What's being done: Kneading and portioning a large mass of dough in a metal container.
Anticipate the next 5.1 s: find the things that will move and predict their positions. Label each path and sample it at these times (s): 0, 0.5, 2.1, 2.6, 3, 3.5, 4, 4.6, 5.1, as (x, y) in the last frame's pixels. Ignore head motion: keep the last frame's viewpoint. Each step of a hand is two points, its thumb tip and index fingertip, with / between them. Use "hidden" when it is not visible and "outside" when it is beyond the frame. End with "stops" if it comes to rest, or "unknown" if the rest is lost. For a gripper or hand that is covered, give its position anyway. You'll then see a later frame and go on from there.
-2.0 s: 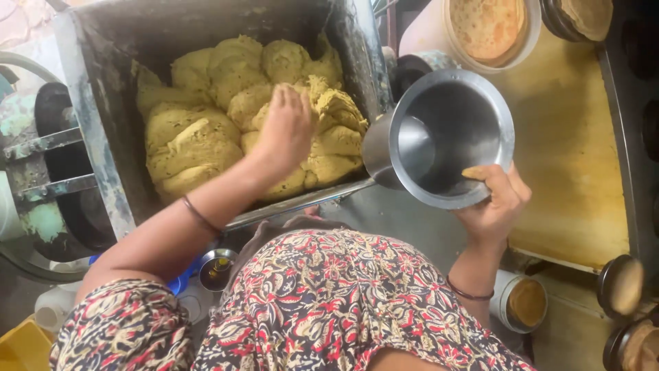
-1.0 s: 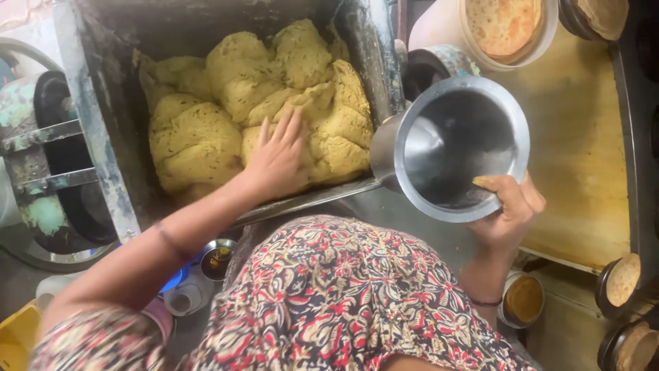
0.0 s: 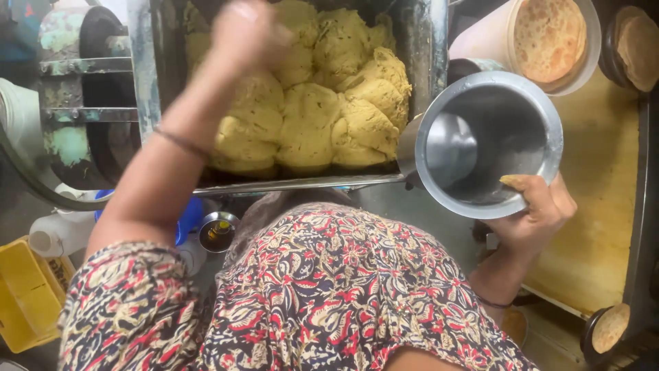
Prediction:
tall steel pot with flat rim: (482, 145) (476, 140) (469, 128) (459, 144) (463, 149) (457, 131) (466, 103) (467, 111) (464, 112)
mass of yellow dough: (299, 95) (297, 90) (303, 84) (289, 91) (288, 93) (295, 83) (297, 68) (296, 69) (301, 76)
left hand: (282, 42)/(271, 49) (246, 46)/(227, 47) (252, 40)/(230, 38) (222, 136)/(213, 82) (220, 105)/(224, 59) (238, 77)/(240, 36) (256, 103)/(256, 52) (261, 93)/(263, 51) (269, 106)/(249, 61)
right hand: (485, 185)/(508, 181) (480, 179)/(503, 176) (473, 170)/(496, 164) (473, 171)/(494, 165) (489, 169)/(501, 164) (463, 169)/(492, 156) (473, 146)/(498, 136) (474, 154)/(493, 146) (470, 153)/(493, 143)

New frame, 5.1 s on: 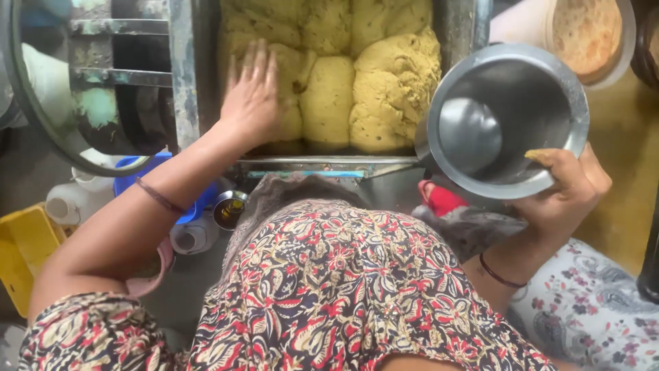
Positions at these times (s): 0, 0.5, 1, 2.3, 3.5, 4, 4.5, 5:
tall steel pot with flat rim: (505, 122) (495, 137) (496, 136) (424, 123) (536, 134) (546, 148) (553, 156) (576, 133)
mass of yellow dough: (329, 70) (308, 79) (316, 81) (307, 99) (333, 63) (336, 64) (325, 58) (338, 49)
left hand: (294, 100)/(277, 51) (298, 60)/(282, 7) (293, 25)/outside (357, 90)/(349, 116) (261, 101)/(259, 86) (280, 85)/(277, 83) (449, 83)/(447, 47) unknown
right hand: (506, 165)/(533, 157) (520, 156)/(536, 148) (508, 165)/(534, 155) (435, 162)/(490, 135) (547, 178)/(575, 177) (559, 192)/(579, 186) (565, 200)/(583, 196) (571, 178)/(589, 184)

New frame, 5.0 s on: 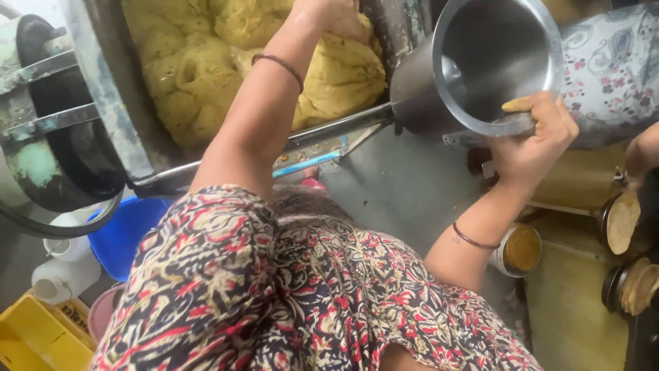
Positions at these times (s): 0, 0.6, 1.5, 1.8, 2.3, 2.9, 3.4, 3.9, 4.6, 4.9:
tall steel pot with flat rim: (480, 66) (466, 66) (469, 69) (469, 59) (468, 54) (453, 44) (448, 60) (445, 39) (422, 51) (416, 56)
mass of yellow dough: (236, 52) (237, 31) (235, 61) (229, 60) (252, 59) (237, 43) (237, 63) (247, 54) (250, 72) (237, 75)
right hand: (486, 114)/(509, 112) (491, 110)/(504, 109) (490, 113)/(506, 112) (479, 94)/(506, 95) (477, 87)/(512, 89) (487, 81)/(500, 82) (489, 85)/(498, 82) (472, 79)/(488, 71) (444, 94)/(474, 61) (445, 92)/(468, 54)

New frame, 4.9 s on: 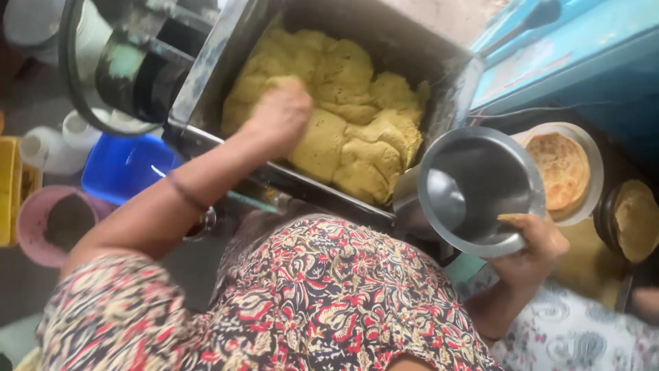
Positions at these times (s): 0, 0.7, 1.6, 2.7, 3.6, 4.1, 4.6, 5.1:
tall steel pot with flat rim: (473, 192) (481, 202) (338, 203) outside outside hidden hidden hidden
mass of yellow dough: (324, 113) (350, 126) (264, 217) (264, 217) (264, 217) hidden hidden hidden
left hand: (292, 122)/(291, 116) (311, 88)/(311, 56) (250, 306)/(185, 229) outside outside (245, 205)/(245, 204) (254, 171)/(251, 171) (250, 175)/(248, 175)
right hand: (473, 231)/(504, 216) (512, 232)/(526, 209) (395, 212)/(397, 179) (140, 343)/(95, 312) (176, 276)/(153, 257) (181, 194)/(176, 188) (141, 146)/(141, 145) (187, 158)/(179, 160)

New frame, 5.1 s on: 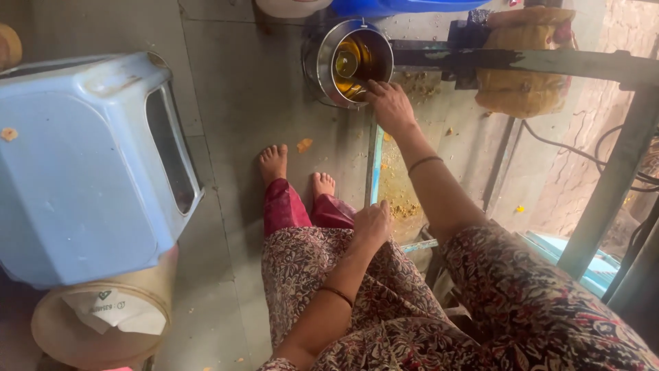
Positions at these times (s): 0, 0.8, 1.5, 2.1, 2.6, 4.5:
steel cup ladle with long handle: (348, 64) (343, 73) (343, 88) (370, 105) (373, 137) hidden
left hand: (388, 217)/(382, 207) (385, 218)/(376, 206) (372, 229)/(372, 216) (366, 225)/(357, 213) (277, 261)/(269, 252) outside
right hand: (374, 109)/(365, 95) (342, 73)/(343, 61) (365, 100)/(376, 76) (378, 140)/(381, 125) (385, 166)/(383, 151) unknown

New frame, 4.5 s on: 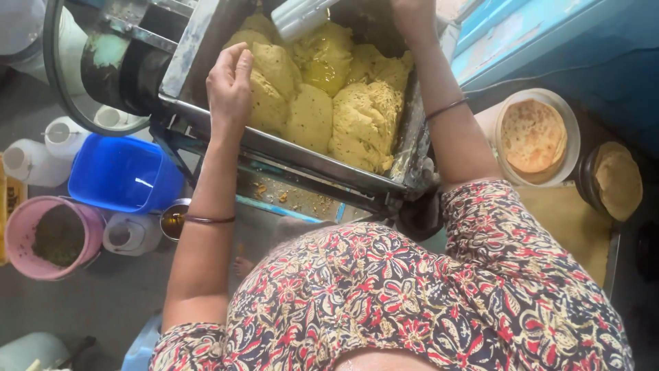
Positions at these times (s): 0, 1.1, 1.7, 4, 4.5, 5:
steel cup ladle with long handle: hidden (315, 62) (327, 110) hidden (161, 220) (190, 205)
left hand: (245, 52)/(245, 44) (239, 70)/(241, 63) (251, 60)/(248, 65) (224, 315)/(216, 312) outside (253, 369)/(247, 369)

